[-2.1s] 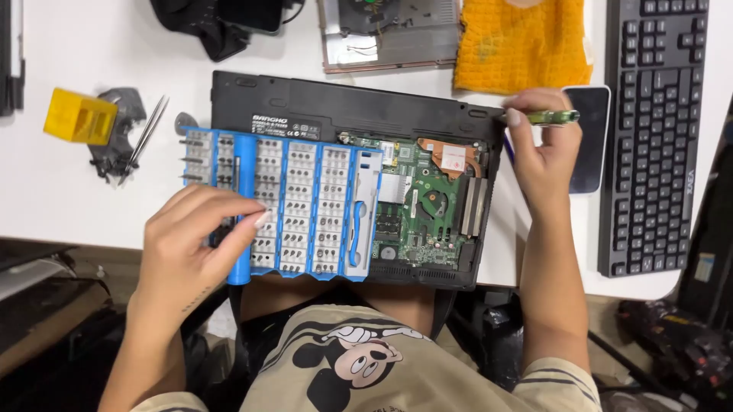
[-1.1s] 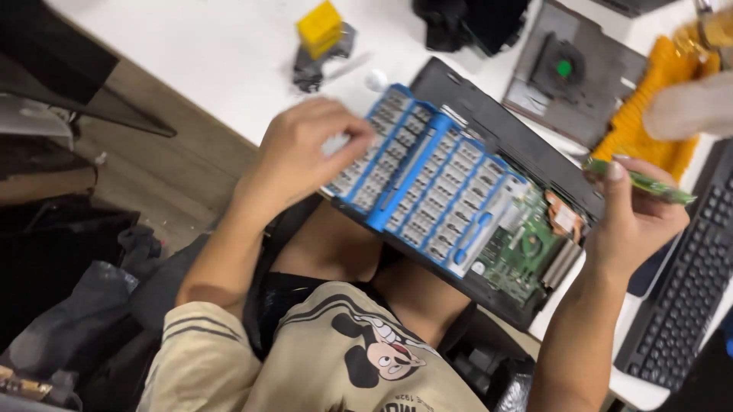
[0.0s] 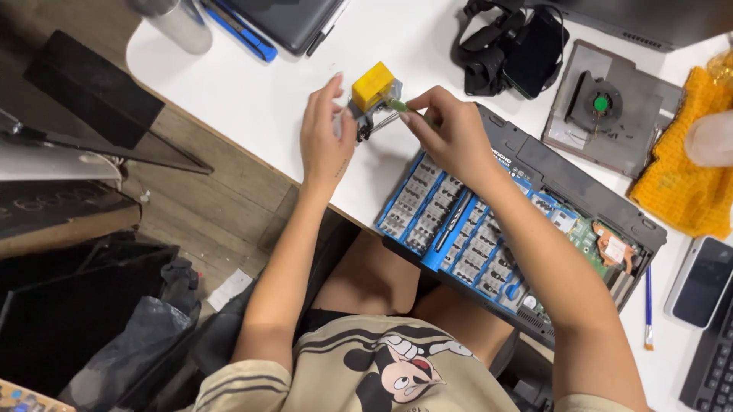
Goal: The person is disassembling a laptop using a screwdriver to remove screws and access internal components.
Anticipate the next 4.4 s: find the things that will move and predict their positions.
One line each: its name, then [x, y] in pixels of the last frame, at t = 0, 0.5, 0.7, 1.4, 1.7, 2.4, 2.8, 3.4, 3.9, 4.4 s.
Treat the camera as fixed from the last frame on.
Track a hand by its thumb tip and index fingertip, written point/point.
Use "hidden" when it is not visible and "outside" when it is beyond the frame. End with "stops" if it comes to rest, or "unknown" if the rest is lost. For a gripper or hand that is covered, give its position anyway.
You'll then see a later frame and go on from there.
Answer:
green screwdriver: [401, 108] [408, 108] [416, 100] [412, 106] [406, 106] [405, 107] [419, 109] [405, 102] stops
left hand: [345, 111]/[339, 78] [343, 119]/[342, 95] [346, 123]/[348, 97] stops
right hand: [404, 114]/[410, 116] [418, 106]/[414, 109] [425, 105]/[429, 104] [425, 111]/[425, 105] [418, 108]/[415, 104] [416, 104]/[417, 112] [416, 110]/[418, 105] [422, 98]/[425, 113] [418, 109]/[419, 106] [416, 96]/[414, 117]

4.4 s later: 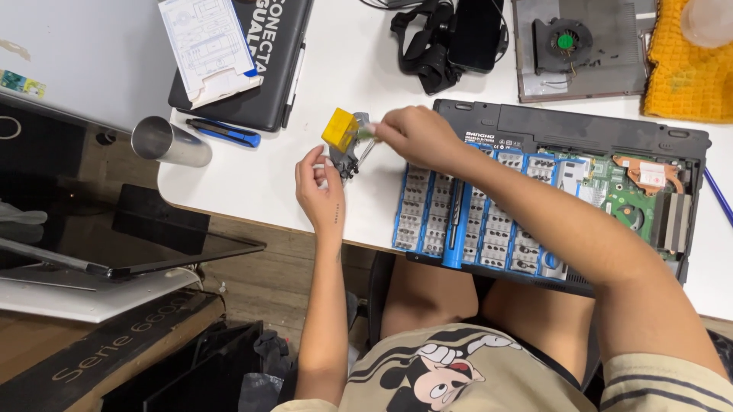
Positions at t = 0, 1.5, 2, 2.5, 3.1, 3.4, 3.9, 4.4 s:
green screwdriver: [369, 132] [363, 137] [358, 139] [352, 140] [371, 144] [366, 144] [360, 142] [358, 146]
right hand: [373, 123]/[382, 139] [377, 147]/[362, 126] [377, 137]/[367, 133] [354, 153]/[357, 124] [378, 142]/[390, 148] [375, 149]/[376, 135] [371, 139]/[379, 146] [369, 140]/[379, 149]

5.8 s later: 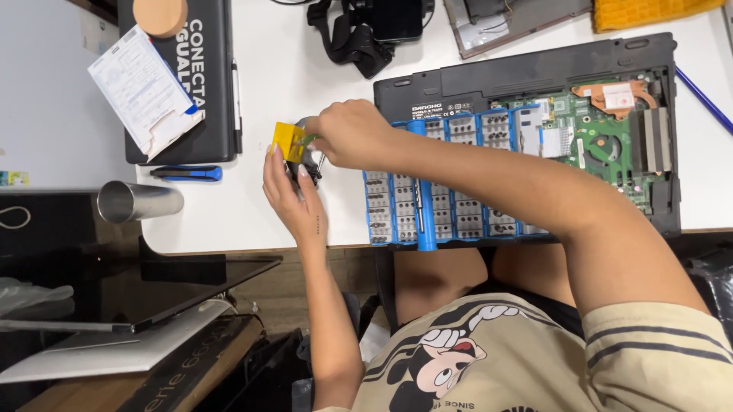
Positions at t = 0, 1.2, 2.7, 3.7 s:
green screwdriver: [308, 141] hidden [717, 12] [701, 14]
left hand: [297, 168]/[274, 145] [305, 168]/[278, 146] [314, 165]/[289, 145] [468, 53]/[465, 37]
right hand: [316, 141]/[313, 136] [316, 138]/[324, 141] outside/[716, 16] [701, 5]/[708, 12]

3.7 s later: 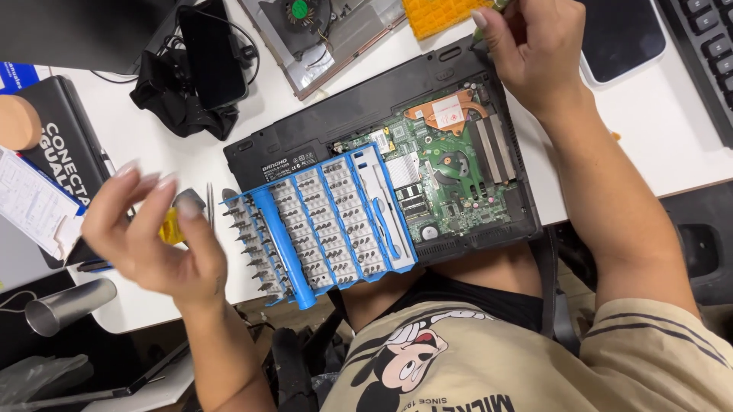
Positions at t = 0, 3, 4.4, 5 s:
right hand: [482, 10]/[500, 8] [465, 33]/[493, 36] [476, 42]/[483, 33] [474, 41]/[467, 47]

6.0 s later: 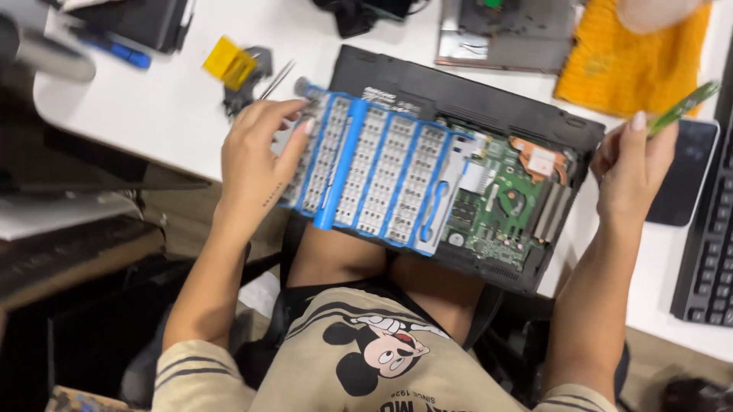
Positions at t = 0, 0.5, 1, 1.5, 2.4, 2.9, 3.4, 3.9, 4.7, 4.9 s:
green screwdriver: [678, 111] [475, 174] [486, 171] [485, 163] [418, 173] [419, 175] [443, 171] [414, 184] [394, 175] [393, 174]
blue folding screwdriver bit case: [378, 172] [376, 166] [377, 165] [380, 163] [363, 162] [366, 163] [383, 162] [371, 165] [362, 165] [358, 165]
left hand: [308, 124]/[307, 104] [289, 169]/[284, 164] [303, 179]/[287, 172] [298, 174]/[292, 160] [291, 177]/[289, 179] [282, 179]/[306, 166] [307, 180]/[331, 148] [315, 199]/[319, 142] [303, 209]/[317, 158] [300, 206]/[313, 158]
right hand: [632, 117]/[633, 119] [447, 185]/[464, 196] [456, 178]/[471, 193] [477, 173]/[462, 179] [393, 184]/[399, 196] [395, 185]/[410, 205] [424, 185]/[425, 197] [385, 199]/[412, 215] [356, 192]/[380, 192] [351, 198]/[379, 185]

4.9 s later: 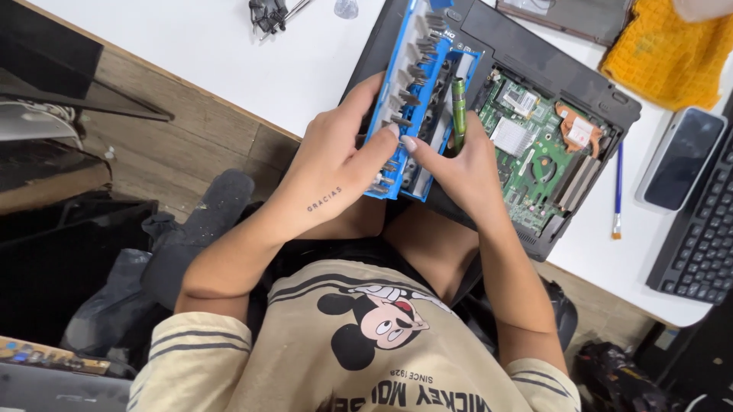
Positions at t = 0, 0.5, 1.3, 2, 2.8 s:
green screwdriver: [459, 114] [453, 117] [444, 102] [431, 112] [382, 175]
blue folding screwdriver bit case: [419, 101] [413, 106] [411, 102] [396, 93] [394, 82]
left hand: [392, 127]/[402, 75] [384, 124]/[393, 76] [408, 138]/[398, 76] [414, 136]/[363, 43] [415, 120]/[361, 28]
right hand: [411, 135]/[433, 127] [422, 126]/[428, 130] [450, 110]/[438, 142] [442, 114]/[413, 142] [341, 178]/[399, 169]

